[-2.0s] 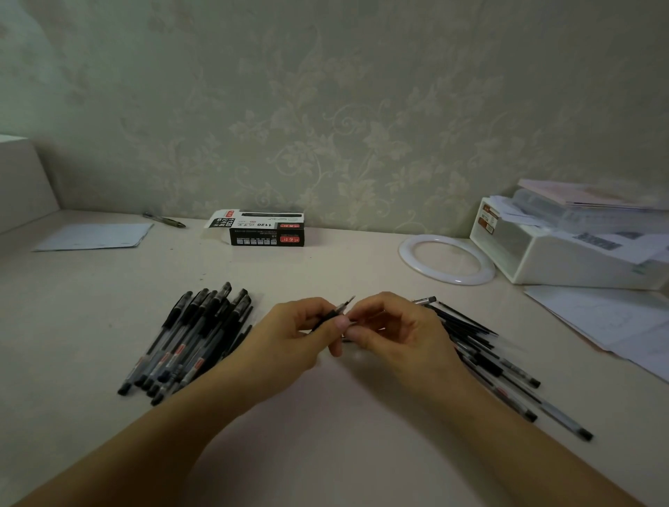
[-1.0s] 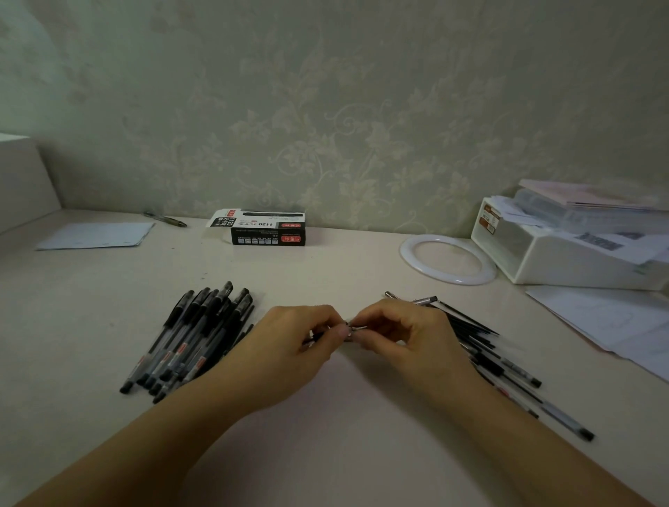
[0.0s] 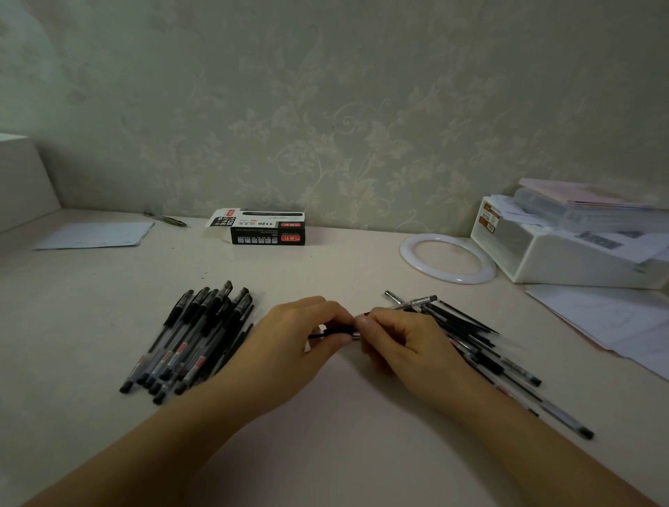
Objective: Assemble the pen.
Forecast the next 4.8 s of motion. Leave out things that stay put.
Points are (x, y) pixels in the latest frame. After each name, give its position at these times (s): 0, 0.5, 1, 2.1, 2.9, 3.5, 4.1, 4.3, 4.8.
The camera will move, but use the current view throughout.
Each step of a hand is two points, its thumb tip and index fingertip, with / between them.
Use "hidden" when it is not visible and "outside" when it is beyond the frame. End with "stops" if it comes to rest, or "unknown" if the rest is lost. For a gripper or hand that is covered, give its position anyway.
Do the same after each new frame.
black gel pen: (318, 335) (319, 336) (314, 329) (309, 331) (303, 328) (308, 333) (314, 335) stops
pen cap with black clip: (354, 338) (354, 338) (354, 338) (362, 314) (364, 315) (359, 324) (356, 324) stops
silver pen nose cone: (356, 328) (359, 329) (355, 326) (349, 325) (338, 320) (344, 325) hidden hidden hidden
left hand: (351, 334)/(360, 329) (351, 337)/(361, 329) (348, 333)/(352, 329) (332, 327)/(353, 316) (327, 322)/(345, 313) (336, 330)/(338, 325) (340, 333)/(333, 329) (343, 337)/(332, 335) (346, 331)/(332, 333)
right hand: (357, 317)/(367, 352) (360, 315)/(366, 345) (357, 323)/(364, 349) (361, 321)/(351, 313) (368, 321)/(357, 315) (361, 329)/(349, 324) (358, 328)/(347, 320) stops

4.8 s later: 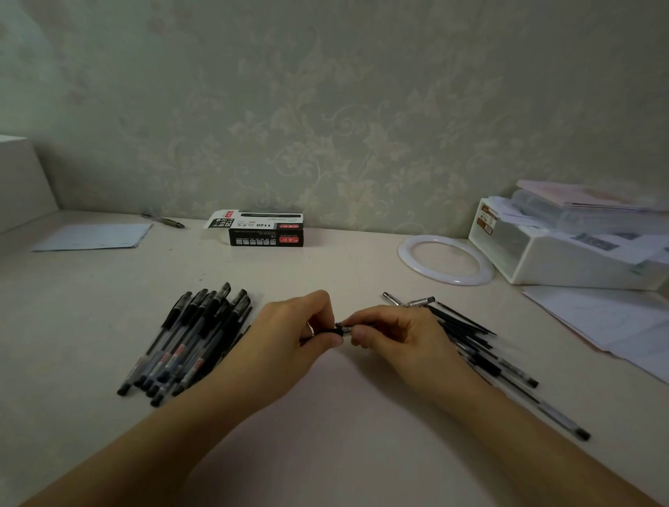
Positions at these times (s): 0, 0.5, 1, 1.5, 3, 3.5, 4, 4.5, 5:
black gel pen: (316, 336) (222, 284) (224, 300) hidden hidden hidden hidden hidden hidden
black gel pen: (385, 315) (385, 315) (385, 315) (370, 327) (343, 333) (343, 338) (329, 335) (323, 330) (329, 336)
pen cap with black clip: (351, 330) (239, 271) hidden hidden hidden hidden hidden hidden hidden
pen cap with black clip: (350, 324) (350, 324) (350, 324) (361, 333) (366, 322) (368, 322) (377, 314) (368, 332) hidden
left hand: (343, 333)/(330, 335) (225, 274)/(218, 276) (223, 299)/(214, 298) (358, 353)/(357, 347) (360, 334)/(350, 342) (361, 332)/(340, 357) (364, 329)/(319, 348) (345, 326)/(328, 328) (356, 337)/(351, 335)
right hand: (354, 330)/(343, 324) (363, 316)/(357, 300) (392, 320)/(398, 318) (388, 325)/(361, 310) (355, 311)/(360, 332) (354, 308)/(365, 333) (375, 299)/(376, 312) (374, 333)/(361, 326) (354, 320)/(358, 337)

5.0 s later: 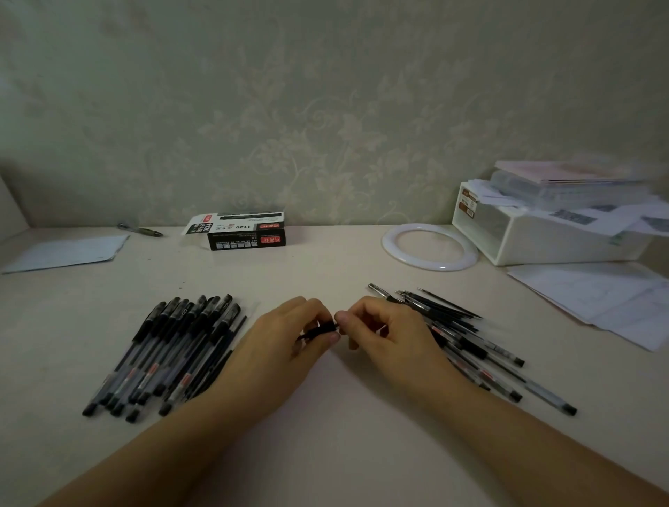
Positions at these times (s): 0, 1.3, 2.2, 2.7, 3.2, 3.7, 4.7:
black gel pen: (309, 335) (303, 333) (295, 331) (295, 326) (307, 318) (299, 317) (238, 324)
silver pen nose cone: (339, 325) (343, 316) (340, 343) stops
thin ink refill: hidden hidden (336, 307) (334, 299) (362, 290) (407, 291) hidden
left hand: (339, 333)/(333, 331) (333, 325)/(333, 332) (320, 314)/(342, 300) (317, 313)/(339, 291) (324, 315)/(343, 289) (314, 312)/(331, 297) (267, 331)/(237, 325)
right hand: (336, 315)/(341, 333) (337, 320)/(335, 309) (343, 347)/(338, 341) (336, 320)/(338, 313) (385, 273)/(371, 280) (406, 285)/(399, 287) (360, 312)/(351, 307)

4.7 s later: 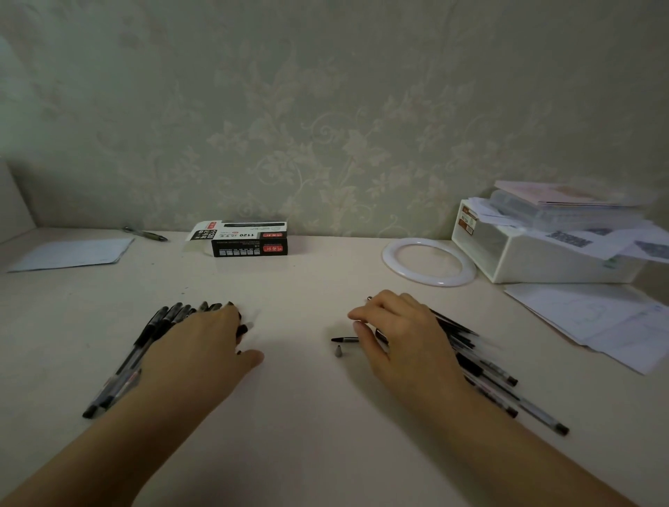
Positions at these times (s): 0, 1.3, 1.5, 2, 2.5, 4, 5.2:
black gel pen: (239, 331) (264, 300) (278, 353) (281, 354) (296, 338) (303, 340) (300, 346)
thin ink refill: hidden (261, 373) (299, 348) (314, 335) (389, 288) (362, 272) (350, 304)
left hand: (267, 339)/(238, 332) (285, 283)/(286, 289) (301, 308)/(313, 290) (302, 312)/(314, 300) (323, 315)/(340, 317) (330, 322)/(348, 320) (333, 331)/(348, 332)
right hand: (360, 324)/(351, 319) (326, 336)/(319, 304) (311, 354)/(304, 336) (319, 335)/(310, 332) (363, 304)/(350, 310) (353, 349)/(351, 263) (361, 300)/(342, 308)

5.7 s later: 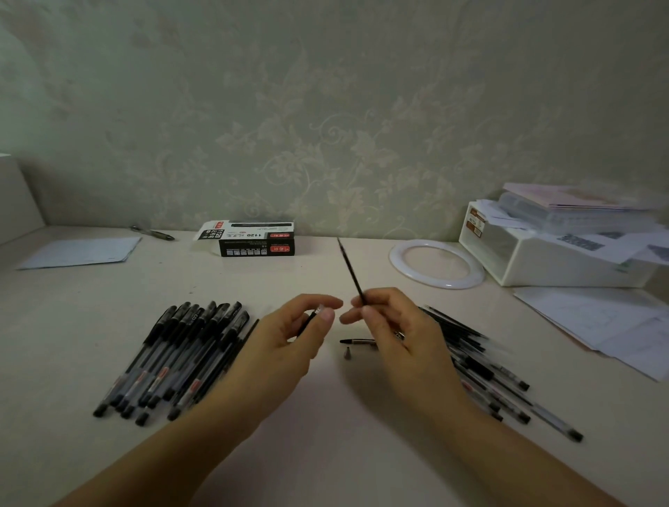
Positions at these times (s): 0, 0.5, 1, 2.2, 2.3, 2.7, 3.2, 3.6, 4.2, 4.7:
black gel pen: (301, 328) (303, 343) (313, 346) (303, 349) (305, 351) (313, 346) (311, 345) (310, 346) (293, 334) (300, 342)
silver pen nose cone: (347, 353) (347, 353) (347, 353) (350, 323) (343, 335) (346, 337) (347, 339) (348, 339) (332, 326) (339, 338)
thin ink refill: (358, 286) (393, 297) (374, 307) hidden hidden hidden hidden hidden hidden hidden
left hand: (330, 309)/(346, 305) (335, 320)/(347, 326) (344, 330)/(350, 336) (333, 333)/(343, 336) (337, 336)/(345, 341) (336, 340)/(342, 345) (340, 344)/(346, 340) (340, 345)/(342, 335) (318, 329)/(321, 332) (326, 342)/(328, 339)
right hand: (361, 308)/(352, 301) (382, 297)/(367, 299) (358, 313)/(351, 323) (352, 329)/(346, 323) (345, 334)/(338, 328) (345, 340)/(340, 333) (345, 335)/(346, 341) (345, 334)/(346, 345) (351, 343)/(351, 326) (348, 339)/(346, 335)

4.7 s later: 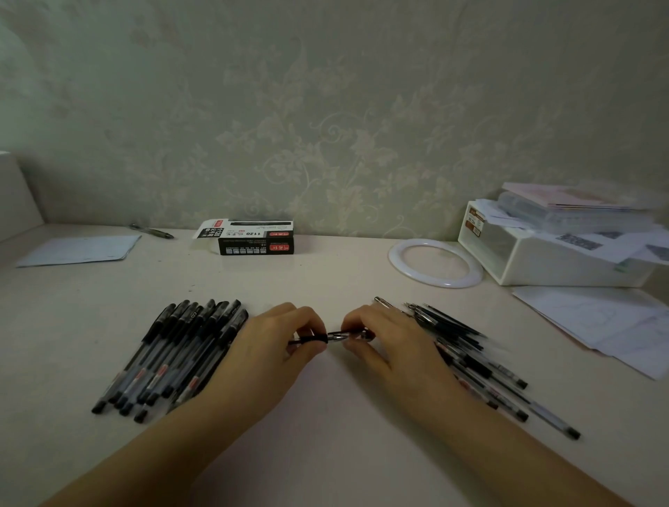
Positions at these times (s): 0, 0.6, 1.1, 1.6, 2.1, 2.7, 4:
black gel pen: (299, 340) (309, 343) (282, 322) (223, 308) hidden hidden hidden
black gel pen: hidden hidden hidden hidden (411, 339) (389, 370) (316, 343)
pen cap with black clip: (354, 336) (351, 339) (323, 297) hidden hidden hidden hidden
pen cap with black clip: hidden hidden hidden hidden (395, 331) (374, 307) (350, 326)
left hand: (325, 339)/(327, 337) (338, 345)/(329, 343) (307, 305)/(307, 304) (220, 309)/(218, 315) (320, 330)/(318, 325) (354, 351)/(349, 358) (352, 336)/(302, 356)
right hand: (346, 337)/(345, 333) (343, 345)/(336, 338) (353, 321)/(352, 293) (368, 326)/(359, 315) (389, 334)/(406, 338) (368, 302)/(374, 309) (347, 311)/(355, 336)

